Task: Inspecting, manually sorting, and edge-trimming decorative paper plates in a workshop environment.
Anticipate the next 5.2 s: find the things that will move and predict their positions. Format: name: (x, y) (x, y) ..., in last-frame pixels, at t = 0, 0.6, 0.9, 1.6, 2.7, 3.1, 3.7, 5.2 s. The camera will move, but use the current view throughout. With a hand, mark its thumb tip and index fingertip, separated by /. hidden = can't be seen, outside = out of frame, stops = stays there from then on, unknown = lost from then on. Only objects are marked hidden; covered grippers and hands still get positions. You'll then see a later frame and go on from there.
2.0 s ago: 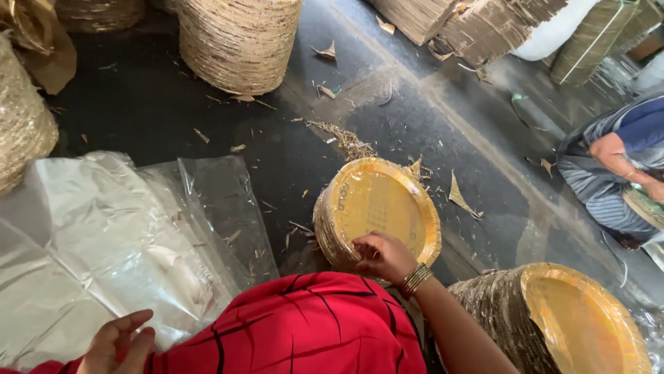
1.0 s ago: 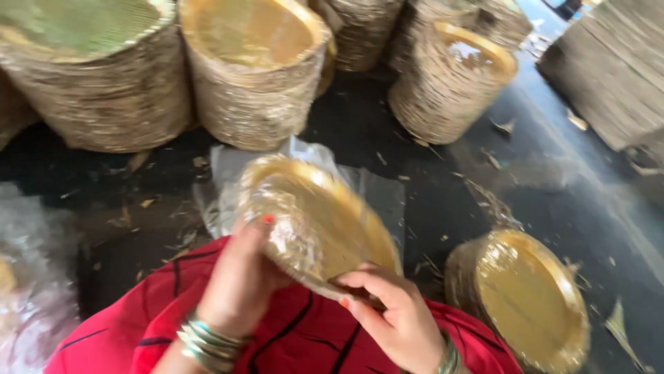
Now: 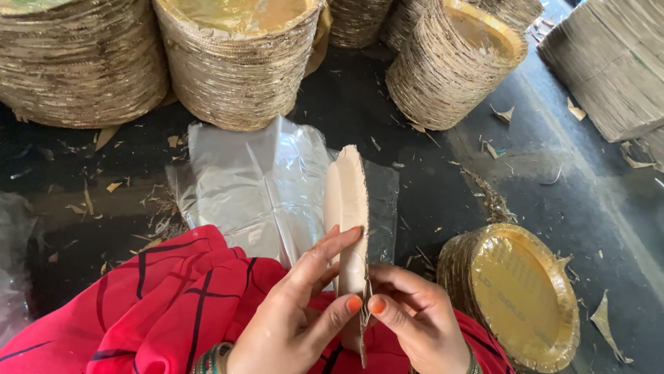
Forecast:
plain gold paper plate: (360, 247) (360, 249) (362, 249) (369, 249) (387, 257) (327, 251) (393, 191) hidden
holographic gold paper plate: (349, 244) (344, 244) (349, 244) (356, 245) (339, 256) (277, 319) (173, 136) (373, 206)
left hand: (354, 304)/(352, 236) (358, 313)/(356, 234) (358, 313)/(356, 236) (364, 316)/(360, 240) (295, 259)/(296, 254) (260, 255)/(263, 194) (113, 189)/(63, 159) (289, 243)/(290, 238)
right hand: (379, 300)/(361, 273) (379, 302)/(360, 280) (378, 302)/(358, 280) (379, 304)/(366, 289) (429, 267)/(423, 241) (344, 324)/(326, 321) (407, 247)/(403, 242) (339, 250)/(341, 237)

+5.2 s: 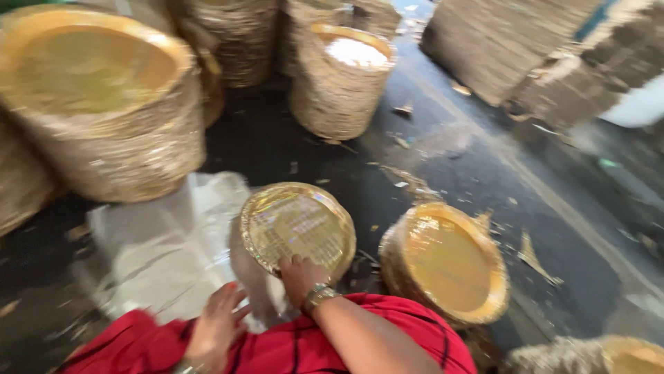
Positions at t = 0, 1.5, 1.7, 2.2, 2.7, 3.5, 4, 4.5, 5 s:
holographic gold paper plate: (297, 232) (312, 227) stops
plain gold paper plate: (452, 262) (441, 255) (443, 257) (239, 276) (239, 291) (250, 284) (260, 284) (263, 291) (266, 291)
holographic gold paper plate: hidden hidden hidden (255, 259) (266, 278) (266, 276) (273, 279) (272, 287) (271, 288)
left hand: (229, 293)/(231, 286) (246, 295)/(245, 284) (245, 295)/(245, 285) (260, 314)/(253, 256) (260, 362)/(260, 262) (269, 359)/(261, 263) (280, 359)/(270, 267) stops
right hand: (283, 282)/(283, 269) (415, 260)/(411, 248) (422, 257)/(420, 245) (316, 368)/(300, 320) outside/(289, 290) outside/(280, 302) (293, 372)/(290, 308) (309, 355)/(298, 308) (309, 354)/(297, 311)

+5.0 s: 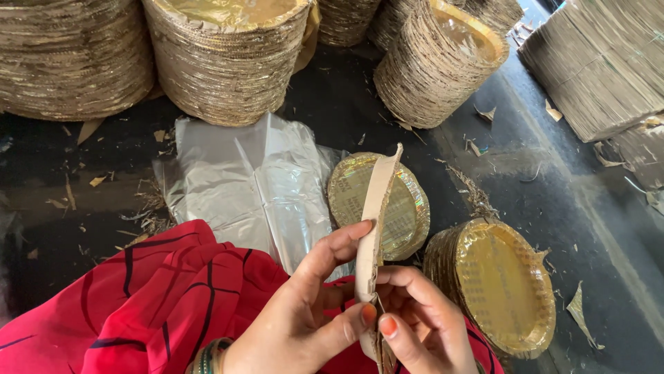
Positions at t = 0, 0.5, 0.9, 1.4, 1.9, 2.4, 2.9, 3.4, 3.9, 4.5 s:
plain gold paper plate: (377, 249) (376, 250) (383, 253) (385, 254) (406, 261) (396, 186) (393, 208) hidden hidden hidden
holographic gold paper plate: (366, 249) (364, 249) (374, 249) (390, 245) (343, 249) (233, 155) (299, 179) (387, 201) (390, 208) (390, 208)
plain gold paper plate: (504, 287) (504, 287) (504, 287) (504, 287) (504, 287) (504, 287) (504, 287) (504, 287) (504, 287) (509, 266)
left hand: (367, 320)/(370, 231) (366, 316)/(366, 228) (370, 319)/(361, 303) (354, 310)/(345, 302) (283, 248)/(272, 231) (178, 194)/(147, 179) (244, 217)/(216, 199) (282, 222)/(284, 217) (276, 227)/(279, 222) (286, 237)/(290, 229)
right hand: (386, 323)/(370, 279) (388, 315)/(373, 278) (390, 313)/(384, 287) (393, 297)/(383, 278) (449, 274)/(444, 249) (401, 212)/(395, 202) (359, 229)/(378, 190) (362, 244)/(368, 233) (435, 244)/(445, 232) (491, 266)/(494, 253)

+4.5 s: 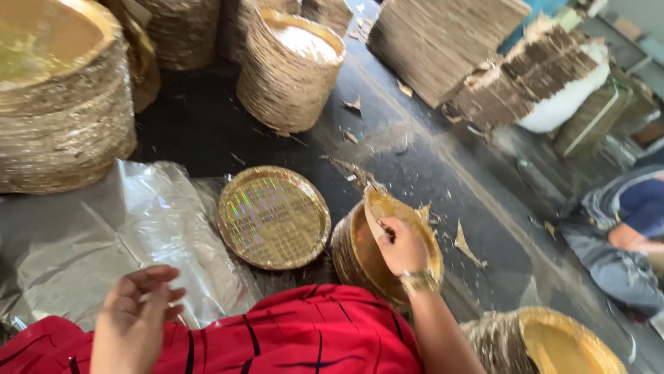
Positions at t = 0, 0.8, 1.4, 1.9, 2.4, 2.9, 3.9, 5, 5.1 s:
plain gold paper plate: (392, 231) (224, 286) (222, 283) (227, 282) (231, 280) (231, 280) (231, 279) (241, 277) (242, 275)
holographic gold paper plate: hidden (154, 318) (159, 314) (164, 313) (166, 312) (166, 312) (159, 316) (159, 318) (165, 314)
left hand: (156, 284)/(161, 272) (230, 357)/(204, 270) (235, 354)/(203, 268) (245, 361)/(213, 270) (239, 366)/(218, 273) (241, 358)/(210, 273) (234, 356)/(207, 271) (248, 369)/(212, 270) (251, 366)/(216, 268)
right hand: (381, 234)/(381, 221) (278, 316)/(256, 290) (271, 322)/(250, 301) (265, 327)/(249, 305) (265, 339)/(252, 301) (270, 335)/(252, 301) (269, 334)/(250, 299) stops

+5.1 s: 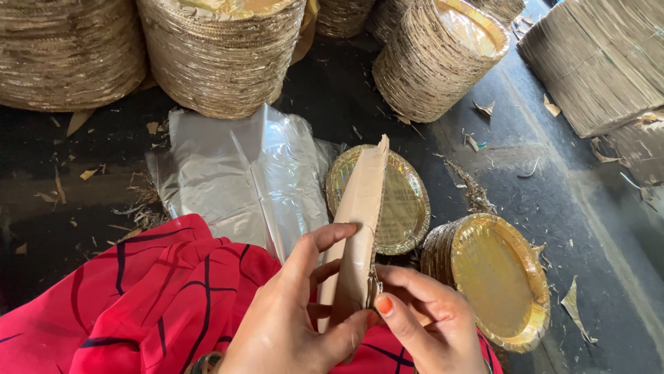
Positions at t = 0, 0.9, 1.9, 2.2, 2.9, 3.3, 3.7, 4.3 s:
plain gold paper plate: (371, 245) (433, 223) (406, 204) hidden hidden hidden hidden hidden
holographic gold paper plate: (353, 245) (349, 208) (537, 79) (419, 186) (379, 211) stops
plain gold paper plate: (501, 280) (501, 280) (501, 280) (501, 280) (519, 258) (486, 208) (322, 279) (361, 227)
left hand: (370, 326)/(354, 231) (252, 222)/(252, 234) (272, 222)/(278, 220) (280, 229)/(282, 227) (272, 229)/(274, 220) (294, 227)/(310, 217) (339, 309)/(317, 206) (349, 334)/(352, 223)
right hand: (385, 303)/(369, 269) (494, 237)/(463, 220) (344, 250)/(342, 231) (359, 246)/(359, 234) (441, 283)/(450, 268) (452, 277)/(443, 266) (348, 311)/(345, 245) (362, 311)/(364, 251)

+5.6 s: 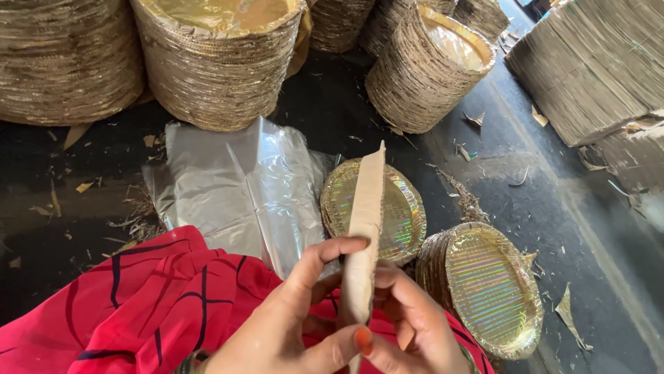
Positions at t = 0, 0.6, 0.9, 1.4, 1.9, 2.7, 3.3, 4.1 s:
plain gold paper plate: (370, 249) (361, 253) (360, 253) (361, 252) (363, 251) (360, 250) (359, 249) (403, 251)
holographic gold paper plate: (359, 249) (355, 251) (352, 250) (352, 251) (352, 251) (350, 250) (350, 250) (344, 253)
left hand: (365, 342)/(365, 247) (353, 323)/(355, 248) (352, 324)/(349, 245) (353, 331)/(351, 244) (353, 332)/(354, 243) (351, 332)/(351, 238) (348, 325)/(350, 236) (324, 283)/(308, 256)
right hand: (361, 340)/(351, 277) (362, 344)/(347, 286) (369, 338)/(350, 287) (374, 334)/(352, 290) (377, 329)/(351, 290) (375, 324)/(350, 282) (377, 314)/(358, 280) (391, 287)/(386, 259)

